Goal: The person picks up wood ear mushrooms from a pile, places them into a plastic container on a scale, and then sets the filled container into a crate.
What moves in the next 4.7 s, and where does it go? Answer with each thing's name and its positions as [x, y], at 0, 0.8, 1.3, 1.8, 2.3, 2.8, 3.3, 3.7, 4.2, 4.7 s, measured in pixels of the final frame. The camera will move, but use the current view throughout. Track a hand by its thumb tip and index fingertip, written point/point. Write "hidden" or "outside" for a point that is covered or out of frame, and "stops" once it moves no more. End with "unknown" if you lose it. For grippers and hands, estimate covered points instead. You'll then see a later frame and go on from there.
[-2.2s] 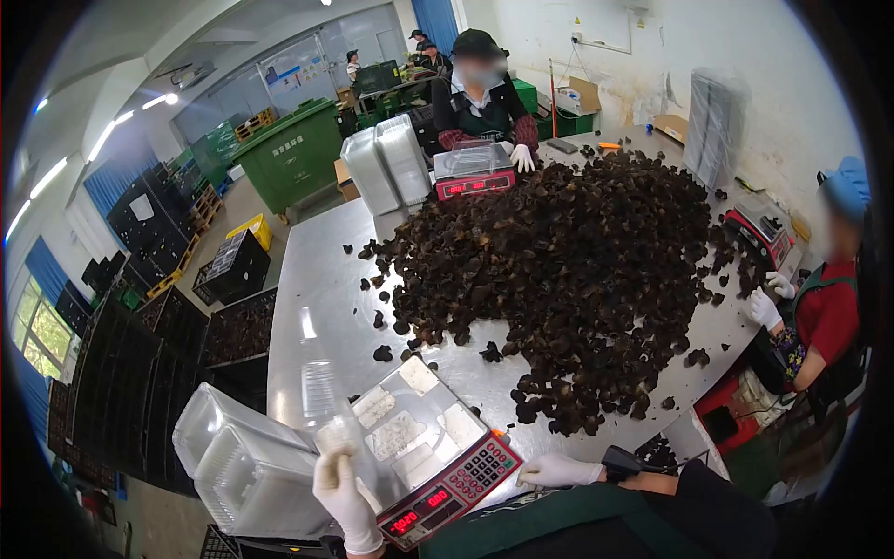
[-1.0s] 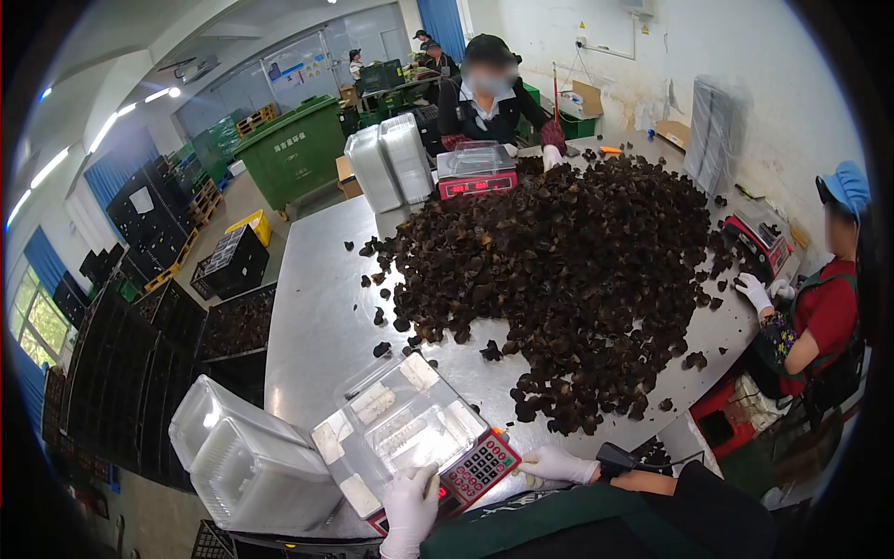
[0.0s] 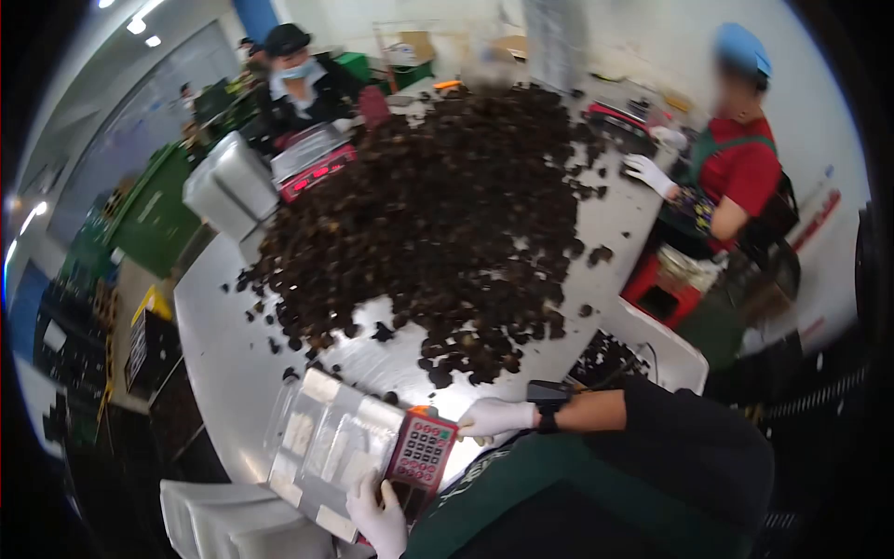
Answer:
clear plastic clamshell container: [335, 440] [344, 438] [354, 417] [352, 420] [339, 434] [337, 441] [337, 435] stops
handful of wood ear mushrooms: hidden hidden hidden hidden [491, 289] [442, 298] [376, 349] [343, 422] [341, 439] [341, 454]
left hand: [384, 484]/[373, 471] [379, 481]/[359, 462] [386, 449]/[372, 440] [387, 447]/[372, 440] [362, 498]/[343, 484] [365, 483]/[354, 472] [351, 485]/[324, 471] [332, 477]/[300, 468] [341, 469]/[331, 461] [356, 470]/[351, 468]
right hand: [461, 434]/[467, 442] [526, 317]/[526, 274] [498, 323]/[480, 291] [499, 320]/[476, 287] [488, 289]/[485, 281] [434, 278]/[420, 295] [359, 334]/[351, 356] [316, 426]/[315, 434] [322, 448]/[318, 452] [359, 463]/[324, 448]

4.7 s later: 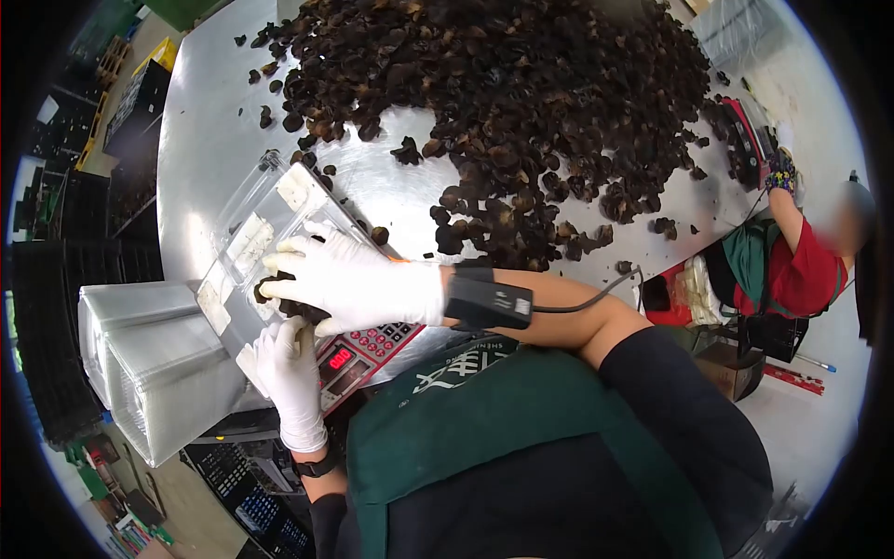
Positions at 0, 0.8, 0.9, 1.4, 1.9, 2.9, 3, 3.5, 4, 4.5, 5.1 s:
handful of wood ear mushrooms: [293, 296] [313, 283] stops
handful of wood ear mushrooms: hidden [504, 232] [504, 232] [485, 243] [480, 215] [307, 255] [301, 247] [314, 207] [299, 228] [321, 199] [508, 226]
left hand: [304, 328]/[300, 325] [278, 333]/[277, 333] [274, 332]/[275, 333] [282, 336]/[280, 334] [245, 367]/[243, 361] [287, 315]/[242, 291] [284, 317]/[235, 293] [227, 348]/[183, 332] [226, 336]/[192, 313] [276, 268]/[273, 253] [183, 328]/[173, 308]
right hand: [314, 325]/[275, 292] [505, 139]/[503, 135] [518, 130]/[508, 128] [485, 264]/[466, 226] [478, 193]/[476, 182] [257, 215]/[253, 224] [251, 201]/[248, 227] [273, 135]/[261, 185] [255, 163]/[248, 201] [288, 136]/[269, 169] [475, 179]/[460, 194]

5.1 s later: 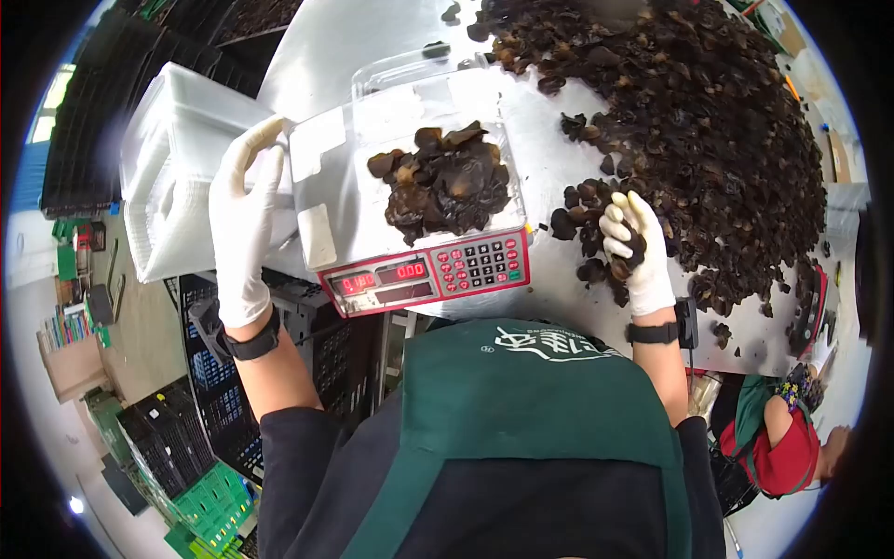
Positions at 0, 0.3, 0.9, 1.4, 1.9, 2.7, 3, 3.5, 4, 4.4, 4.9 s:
clear plastic clamshell container: [436, 151] [436, 151] [441, 185] [447, 179] [453, 174] [218, 392] [252, 379] hidden hidden hidden hidden
clear plastic clamshell container: hidden hidden hidden hidden hidden hidden hidden hidden hidden [121, 139] [442, 148]
handful of wood ear mushrooms: [444, 182] [444, 182] [441, 181] [446, 173] [451, 167] [220, 393] [252, 379] hidden hidden hidden hidden
handful of wood ear mushrooms: [629, 249] [592, 252] [562, 242] [552, 237] [548, 235] [499, 285] [554, 278] [622, 306] [586, 338] hidden hidden
left hand: [279, 149]/[278, 123] [351, 113]/[330, 89] [333, 233]/[360, 190] [392, 231]/[383, 175] [395, 232]/[371, 180] [237, 422]/[236, 418] [264, 386]/[274, 383] [226, 361]/[223, 357] [167, 224]/[164, 214] [103, 232]/[93, 209] [437, 228]/[446, 217]
right hand: [633, 193]/[614, 196] [585, 191]/[558, 197] [544, 196]/[517, 180] [527, 201]/[517, 166] [532, 204]/[524, 166] [454, 250]/[443, 224] [526, 240]/[510, 215] [622, 267]/[601, 248] [578, 341]/[565, 318] [659, 260]/[662, 246] [653, 205]/[658, 197]

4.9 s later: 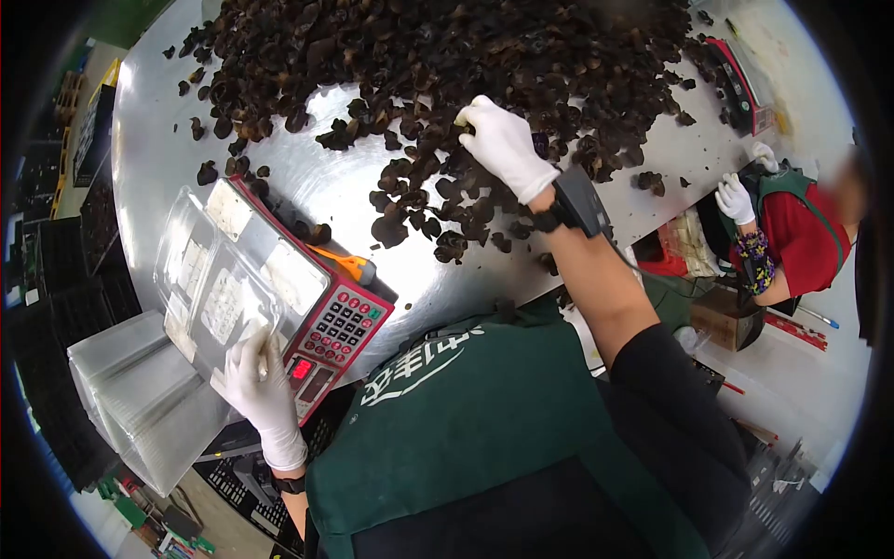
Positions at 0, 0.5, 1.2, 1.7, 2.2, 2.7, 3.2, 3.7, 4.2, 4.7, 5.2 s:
clear plastic clamshell container: [223, 286] [237, 280] [243, 285] [243, 287] [242, 283] [232, 285] [244, 281] [236, 289] [241, 273] stops
handful of wood ear mushrooms: hidden hidden [444, 204] [444, 204] [444, 204] [404, 201] [390, 193] [381, 129] [322, 167] [269, 299] [252, 299]
left hand: [271, 342]/[266, 332] [285, 331]/[279, 318] [309, 339]/[279, 301] [289, 343]/[265, 312] [289, 347]/[267, 317] [265, 360]/[244, 335] [254, 351]/[239, 334] [245, 343]/[225, 328] [248, 355]/[197, 339] [252, 346]/[186, 332] [257, 349]/[203, 325]
right hand: [462, 136]/[462, 124] [509, 140]/[505, 133] [562, 218]/[551, 207] [537, 271]/[541, 248] [497, 200]/[490, 175] [412, 198]/[409, 166] [396, 206]/[393, 190] [392, 126]/[385, 137] [273, 138]/[249, 163] [240, 332]/[217, 315] [277, 331]/[243, 313]

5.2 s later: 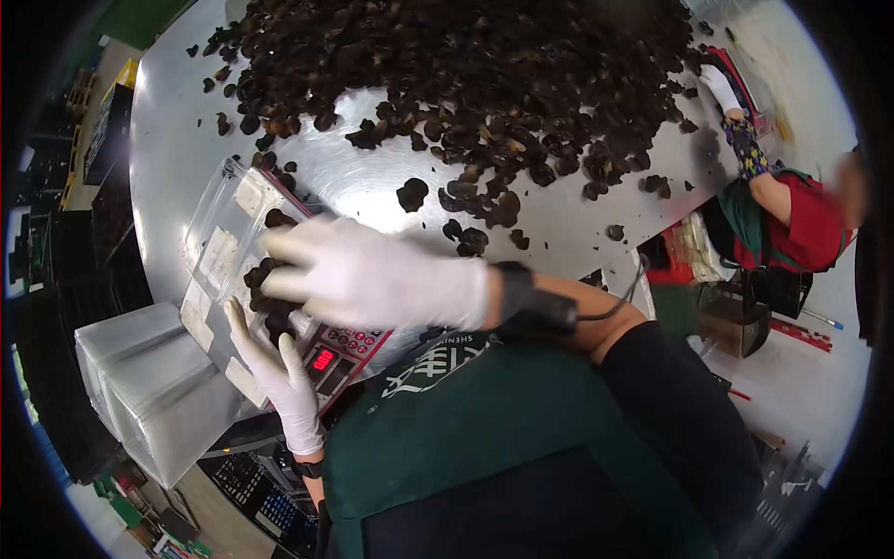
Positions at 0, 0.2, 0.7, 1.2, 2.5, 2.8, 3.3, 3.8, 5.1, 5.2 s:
handful of wood ear mushrooms: [277, 286] [291, 270] stops
handful of wood ear mushrooms: [478, 210] [478, 210] [458, 205] [402, 198] [366, 121] [355, 90] [227, 282] [335, 197] [412, 199] [393, 203]
left hand: [285, 329]/[230, 305] [284, 327]/[237, 304] [282, 324]/[242, 300] [272, 332]/[226, 313] [268, 331]/[226, 310] [250, 334]/[215, 311] [223, 358]/[194, 341] [222, 351]/[196, 329] [244, 310]/[225, 293] [244, 308]/[231, 292]
right hand: [312, 307]/[279, 286] [476, 233]/[472, 173] [460, 215]/[454, 192] [405, 197]/[401, 187] [365, 141]/[361, 115] [361, 103]/[368, 101] [270, 331]/[228, 304] [327, 129]/[319, 143] [414, 144]/[394, 161] [396, 145]/[380, 160]

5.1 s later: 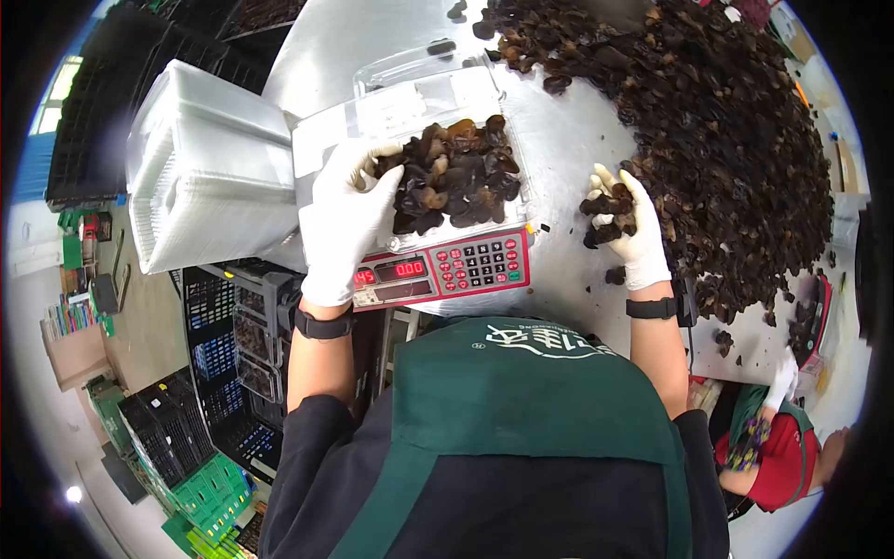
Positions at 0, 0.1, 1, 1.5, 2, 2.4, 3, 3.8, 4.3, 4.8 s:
handful of wood ear mushrooms: [609, 214] [607, 207] [553, 140] [509, 132] hidden hidden hidden hidden hidden hidden
left hand: [400, 174]/[393, 144] [404, 172]/[405, 149] [333, 168]/[328, 132] [322, 178]/[315, 141] [368, 106]/[329, 66] [342, 112]/[337, 76] [327, 122]/[307, 90] [422, 178]/[414, 162] [415, 178]/[425, 165] [406, 176]/[409, 167]
right hand: [623, 172]/[597, 169] [620, 163]/[595, 160] [554, 108]/[537, 90] [486, 138]/[459, 120] [560, 211]/[546, 202] [560, 204]/[539, 188] [546, 202]/[527, 189] [556, 195]/[539, 177] [509, 195]/[495, 165] [468, 195]/[454, 167]

